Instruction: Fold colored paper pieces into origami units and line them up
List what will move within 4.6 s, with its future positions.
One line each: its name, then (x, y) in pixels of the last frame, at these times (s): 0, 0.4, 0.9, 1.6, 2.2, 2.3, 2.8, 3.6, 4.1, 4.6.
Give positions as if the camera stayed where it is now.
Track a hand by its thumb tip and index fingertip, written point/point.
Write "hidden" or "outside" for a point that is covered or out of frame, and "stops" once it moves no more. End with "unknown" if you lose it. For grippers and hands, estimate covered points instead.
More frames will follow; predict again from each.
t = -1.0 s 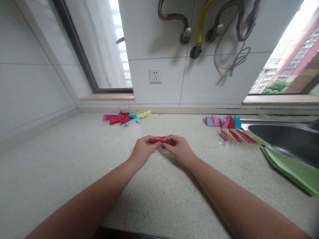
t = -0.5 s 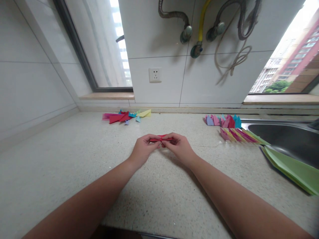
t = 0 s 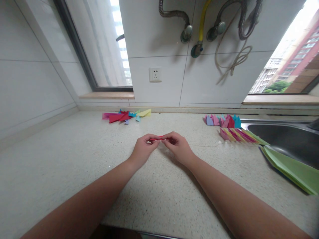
left hand: (160, 141)/(161, 138) (159, 145)/(160, 145) (161, 143)/(161, 143) (164, 146)/(163, 147) (163, 144)/(163, 143) (162, 143)/(162, 141) (160, 139)/(160, 138) (162, 140)/(164, 143) (161, 141)/(163, 143) (154, 135)/(155, 137)
right hand: (164, 141)/(162, 139) (163, 145)/(162, 145) (164, 143)/(163, 144) (165, 144)/(164, 147) (165, 144)/(163, 145) (166, 142)/(164, 143) (164, 142)/(165, 142) (163, 143)/(161, 141) (162, 143)/(162, 142) (166, 144)/(166, 146)

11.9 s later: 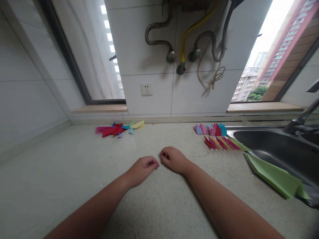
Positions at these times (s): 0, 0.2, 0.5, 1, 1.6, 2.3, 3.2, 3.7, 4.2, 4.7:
red paper airplane: (118, 131) (118, 131) (118, 131) (117, 129) (114, 133) (155, 137) (160, 142) (162, 145) (162, 143) (167, 146)
left hand: (157, 165)/(159, 168) (157, 167)/(159, 169) (147, 154)/(150, 152) (119, 131)/(117, 127) (112, 139)/(113, 137) (150, 146)/(152, 144) (153, 151)/(154, 148) (153, 150)/(156, 146) (157, 154)/(157, 150) (156, 153)/(158, 148)
right hand: (163, 157)/(162, 158) (163, 157)/(162, 158) (164, 155)/(162, 157) (163, 154)/(161, 156) (162, 153)/(162, 156) (162, 153)/(161, 155) (165, 149)/(164, 147) (171, 142)/(169, 141) (169, 144)/(170, 142) (168, 145)/(168, 144)

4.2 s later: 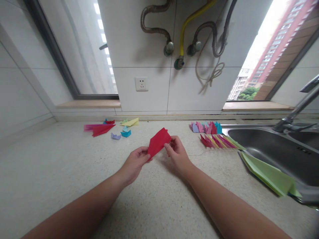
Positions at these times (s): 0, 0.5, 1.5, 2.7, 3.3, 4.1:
red paper airplane: (159, 143) (164, 147) (159, 149) (159, 152) (162, 154) (162, 152)
left hand: (152, 155)/(153, 150) (151, 153)/(154, 148) (150, 155)/(152, 152) (148, 151)/(149, 147) stops
right hand: (165, 144)/(167, 142) (165, 145)/(165, 144) (167, 144)/(164, 144) (170, 148)/(167, 147) (169, 152)/(167, 150) (173, 145)/(171, 146)

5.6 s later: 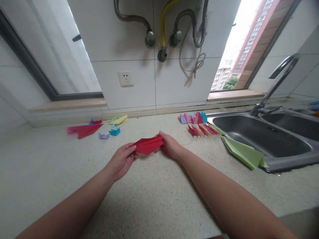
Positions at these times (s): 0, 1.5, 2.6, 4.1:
red paper airplane: (148, 145) (150, 149) (151, 152) (151, 153)

